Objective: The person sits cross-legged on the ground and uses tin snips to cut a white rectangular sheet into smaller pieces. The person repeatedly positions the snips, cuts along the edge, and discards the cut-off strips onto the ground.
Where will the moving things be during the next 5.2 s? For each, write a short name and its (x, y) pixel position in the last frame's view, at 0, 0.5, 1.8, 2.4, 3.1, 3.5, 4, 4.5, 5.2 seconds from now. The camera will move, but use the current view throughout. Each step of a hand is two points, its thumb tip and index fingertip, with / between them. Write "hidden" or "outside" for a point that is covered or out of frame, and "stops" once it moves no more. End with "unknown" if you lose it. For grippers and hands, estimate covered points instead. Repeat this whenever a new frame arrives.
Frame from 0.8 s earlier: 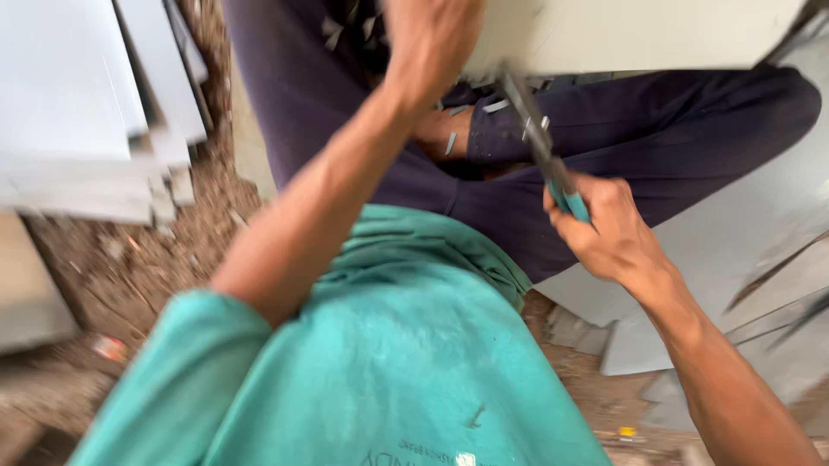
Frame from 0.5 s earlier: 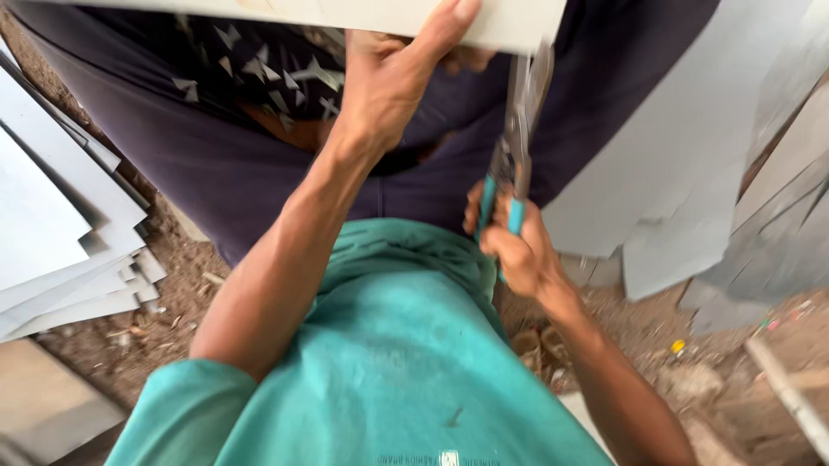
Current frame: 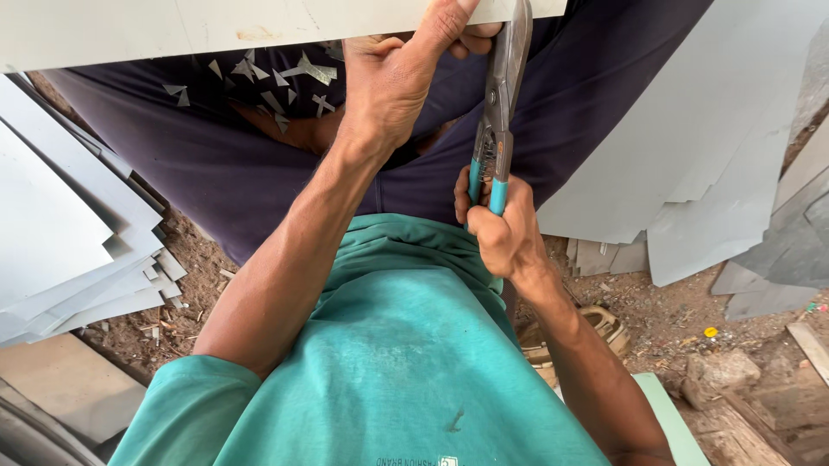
tin snips with teal handles: (499, 123) (444, 172) (409, 122) (468, 115) (485, 118) (476, 179) (494, 128) (529, 136) (387, 93)
white rectangular metal sheet: (259, 23) (377, 16) outside outside outside outside (736, 54) stops
left hand: (452, 16)/(467, 20) (281, 30)/(291, 32) (199, 85)/(218, 63) outside outside (508, 91)/(498, 69) (823, 265)/outside outside (178, 54)/(178, 25)
right hand: (474, 218)/(460, 201) (467, 259)/(444, 227) (450, 193)/(451, 191) (429, 202)/(412, 147) (495, 195)/(492, 186) (470, 212)/(466, 211) (472, 201)/(465, 198) (511, 198)/(494, 192) (439, 164)/(411, 139)

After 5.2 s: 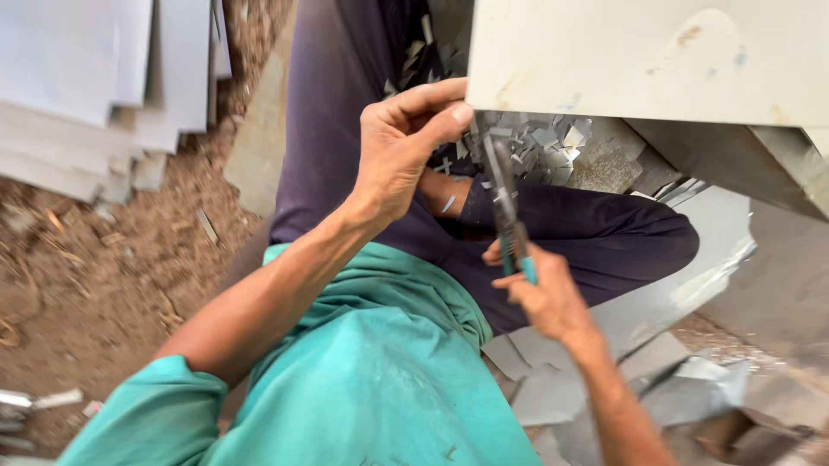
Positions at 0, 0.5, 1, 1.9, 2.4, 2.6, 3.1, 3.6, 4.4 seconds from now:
tin snips with teal handles: (506, 217) (536, 166) (563, 225) (536, 215) (534, 238) (545, 261) (545, 253) (526, 271) (501, 188)
white rectangular metal sheet with stains: (654, 58) (590, 61) (607, 107) (631, 170) (592, 174) (579, 176) (491, 97) (517, 102) (563, 112)
left hand: (454, 112)/(461, 95) (449, 116)/(412, 98) unknown
right hand: (517, 285)/(495, 254) (569, 225)/(553, 209) (570, 278)/(567, 273) (533, 278)/(522, 262) (538, 295)/(527, 286) (509, 313)/(501, 282) (508, 299)/(497, 284) (511, 316)/(498, 301) (494, 256)/(485, 248)

